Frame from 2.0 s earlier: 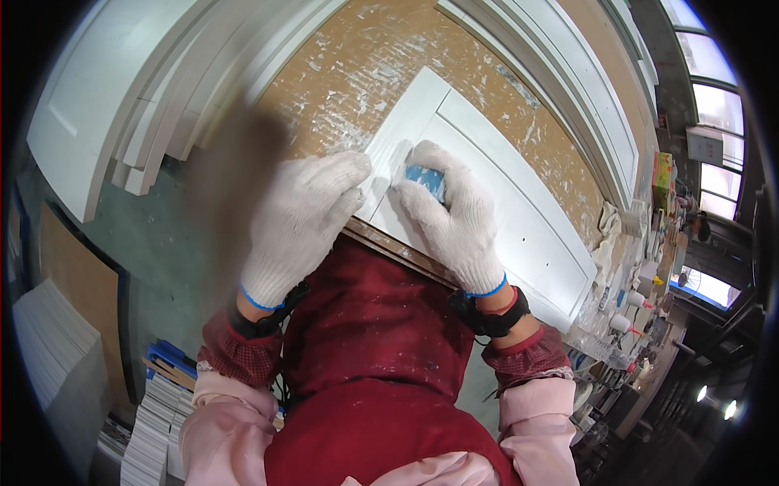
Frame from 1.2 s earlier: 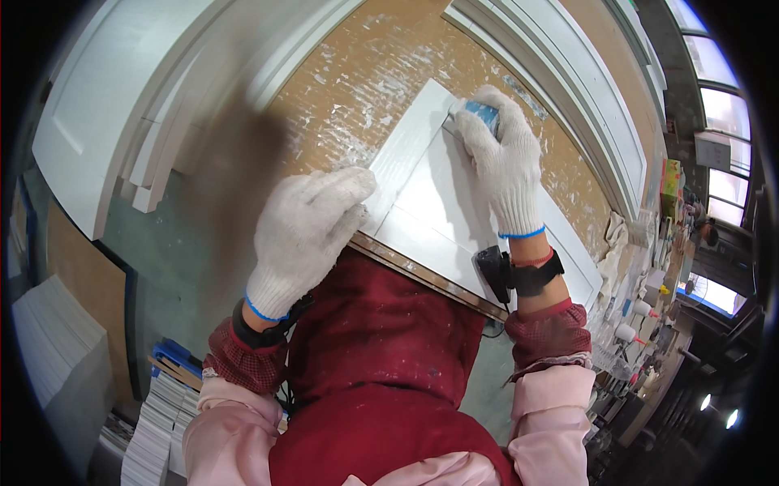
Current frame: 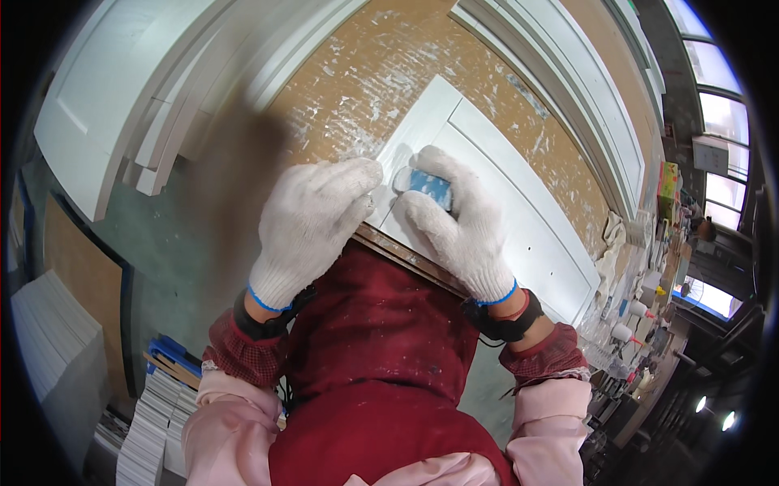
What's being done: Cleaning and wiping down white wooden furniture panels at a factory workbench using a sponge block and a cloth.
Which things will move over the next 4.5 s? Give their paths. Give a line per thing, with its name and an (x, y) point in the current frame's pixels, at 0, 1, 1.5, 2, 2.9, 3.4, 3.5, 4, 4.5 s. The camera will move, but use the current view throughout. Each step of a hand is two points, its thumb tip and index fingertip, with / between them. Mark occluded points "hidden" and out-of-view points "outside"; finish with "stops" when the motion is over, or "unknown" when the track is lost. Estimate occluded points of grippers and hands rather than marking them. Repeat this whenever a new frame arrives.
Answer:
blue and white sponge block: (426, 186) (441, 190) (424, 204) (394, 220) (576, 335) (592, 293) stops
left hand: (364, 201)/(372, 175) (366, 201)/(372, 177) (363, 202)/(367, 178) (332, 197)/(343, 168) (365, 141)/(355, 82) (348, 117)/(323, 71) (349, 116)/(322, 69) (352, 112)/(323, 67) (348, 113)/(314, 69)
right hand: (413, 198)/(425, 161) (415, 206)/(428, 172) (408, 216)/(420, 179) (380, 232)/(387, 211) (572, 327)/(578, 320) (589, 292)/(595, 282) (588, 292)/(592, 281) (583, 297)/(582, 290) (588, 296)/(588, 289)

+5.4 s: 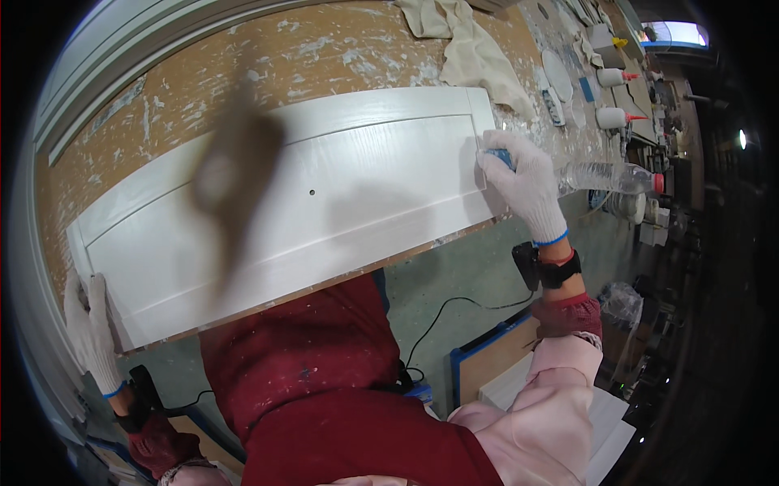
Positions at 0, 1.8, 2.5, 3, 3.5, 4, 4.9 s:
white wooden panel with two holes: (291, 204) (293, 238) (278, 234) (265, 225) (244, 218) (224, 211) (224, 211)
blue and white sponge block: (497, 159) (511, 201) (490, 209) (421, 223) (342, 240) (220, 269) (126, 266)
left hand: (89, 278)/(68, 272) (101, 328)/(101, 326) (101, 327)/(101, 315) (102, 317)/(100, 306) (107, 310)/(104, 299) (112, 314)/(102, 297) (115, 302)/(112, 283)
right hand: (485, 159)/(484, 145) (489, 198)/(497, 190) (466, 207)/(474, 197) (395, 226)/(406, 207) (315, 251)/(327, 227) (199, 295)/(220, 264) (115, 299)/(132, 273)

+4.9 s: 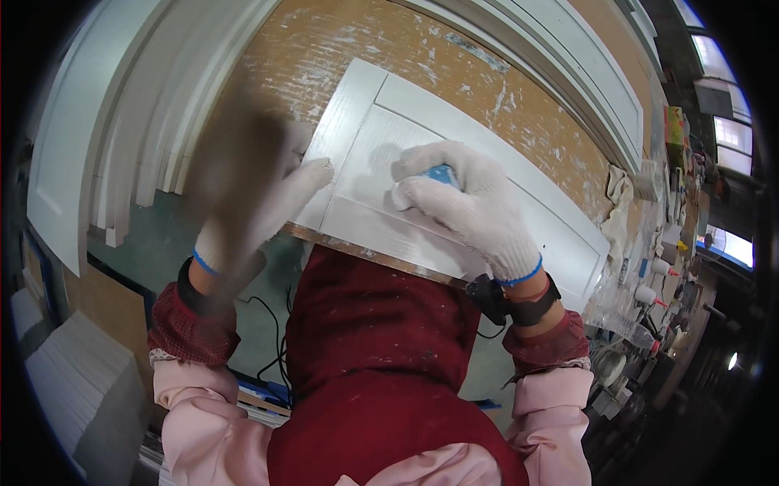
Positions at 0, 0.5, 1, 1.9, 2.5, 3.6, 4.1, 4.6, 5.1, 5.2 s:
blue and white sponge block: (436, 179) (381, 190) (493, 258) (518, 248) (335, 245) (345, 95) (356, 86) (361, 83) (362, 83) (351, 84)
cream cloth: (617, 209) (617, 209) (617, 209) (617, 209) (617, 209) (448, 251) (485, 272) (312, 199) (469, 248) (386, 221)
left hand: (320, 173)/(305, 148) (313, 169)/(300, 142) (299, 173)/(288, 146) (291, 180)/(285, 161) (309, 218)/(305, 188) (344, 138)/(320, 112) (346, 130)/(321, 112) (348, 126)/(328, 110) (352, 129)/(325, 110) (351, 131)/(321, 112)
right hand: (396, 187)/(401, 179) (360, 196)/(367, 182) (473, 263)/(475, 249) (502, 256)/(506, 230) (579, 212)/(609, 179) (461, 270)/(452, 254) (491, 290)/(482, 274) (333, 226)/(318, 208) (470, 269)/(471, 262) (404, 248)/(404, 241)

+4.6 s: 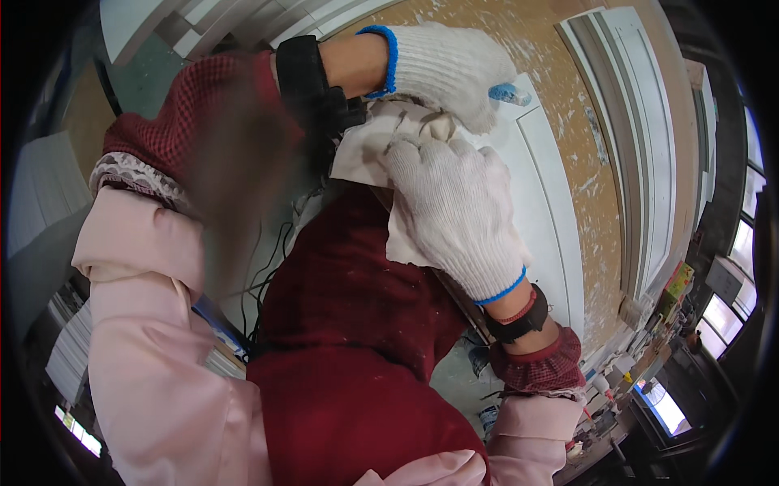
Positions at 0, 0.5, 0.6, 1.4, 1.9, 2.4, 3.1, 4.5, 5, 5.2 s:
blue and white sponge block: (509, 95) (513, 97) (504, 90) (506, 94) (424, 306) (454, 299) (461, 302) (462, 300) (459, 302) (453, 294)
cream cloth: (396, 158) (488, 283) (440, 221) (406, 161) (508, 232) (435, 183) (457, 183) (406, 169) (404, 188) (404, 147)
left hand: (473, 120)/(462, 93) (477, 125)/(462, 91) (476, 126)/(458, 90) (475, 121)/(467, 88) (423, 287)/(425, 276) (452, 280)/(456, 266) (462, 282)/(476, 266) (463, 286)/(466, 270) (469, 279)/(468, 265) (455, 272)/(459, 262)
right hand: (406, 195)/(403, 171) (483, 300)/(488, 295) (448, 252)/(453, 247) (420, 186)/(425, 179) (530, 214)/(538, 191) (443, 190)/(443, 175) (450, 162)/(451, 156) (416, 165)/(420, 157) (415, 181)/(412, 173) (400, 131)/(413, 128)

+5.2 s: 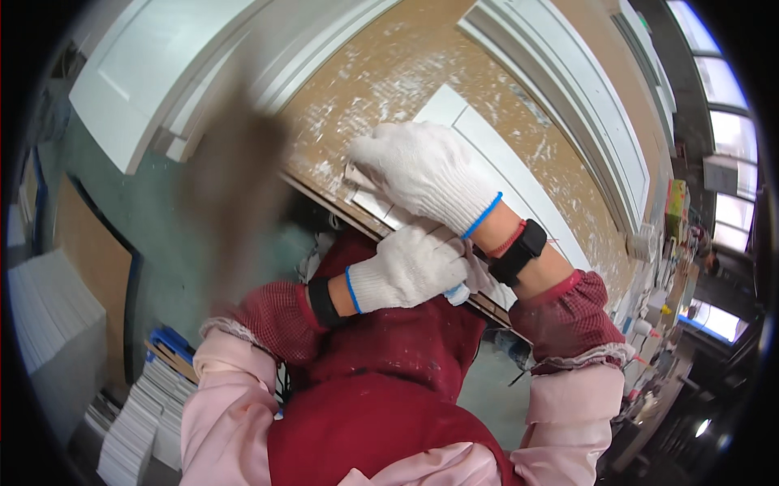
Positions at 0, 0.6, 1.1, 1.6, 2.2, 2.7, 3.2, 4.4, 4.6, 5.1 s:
white wooden panel with two holes: (484, 213) (484, 213) (484, 213) (484, 213) (484, 213) (484, 213) (484, 213) (467, 231) stops
blue and white sponge block: (456, 293) (438, 290) (443, 308) (429, 316) (435, 323) (435, 320) (409, 308) (445, 269) (477, 311) (497, 332)
cream cloth: (369, 182) (489, 279) (522, 314) (481, 294) (483, 293) (482, 293) (471, 297) (543, 365) (538, 361) (528, 359)
left hand: (451, 274)/(452, 263) (439, 277)/(441, 265) (448, 290)/(456, 279) (426, 293)/(444, 285) (440, 308)/(443, 289) (442, 305)/(443, 288) (417, 291)/(424, 280) (449, 265)/(461, 258) (481, 297)/(494, 291) (497, 318)/(509, 314)
right hand: (361, 170)/(372, 164) (482, 301)/(504, 268) (541, 302)/(554, 281) (455, 243)/(450, 235) (471, 264)/(459, 246) (482, 265)/(472, 252) (463, 256)/(455, 242) (554, 348)/(560, 339) (546, 344)/(556, 334) (548, 335)/(554, 327)

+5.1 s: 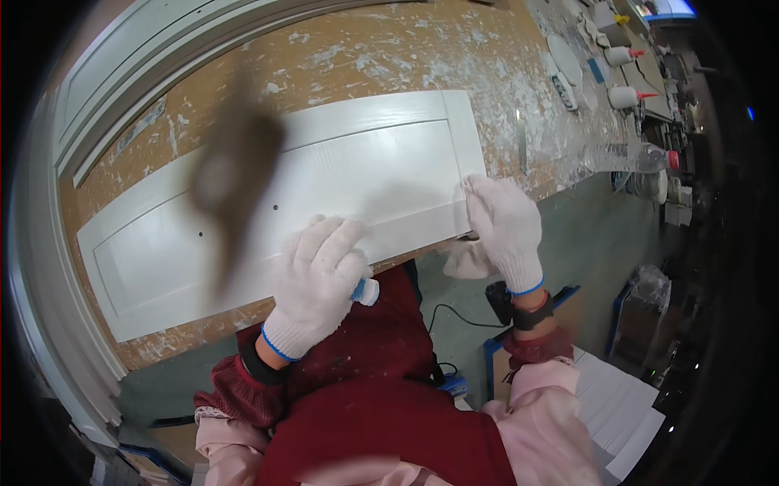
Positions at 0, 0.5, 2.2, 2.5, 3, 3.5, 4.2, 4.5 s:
blue and white sponge block: (364, 290) (339, 291) (374, 282) (369, 286) (372, 288) (370, 294) (378, 295) (377, 295)
cream cloth: (469, 253) (397, 286) (502, 235) (492, 213) (514, 236) (500, 248) (514, 255) (510, 256)
left hand: (355, 272)/(352, 263) (326, 278)/(320, 265) (348, 270)/(351, 255) (352, 271)/(349, 259) (351, 273)/(351, 262) (351, 280)/(349, 269) stops
right hand: (469, 199)/(468, 182) (390, 231)/(396, 212) (481, 191)/(468, 179) (495, 215)/(472, 195) (512, 195)/(488, 192) (476, 210)/(482, 194) (517, 201)/(524, 193) (514, 201)/(514, 192)

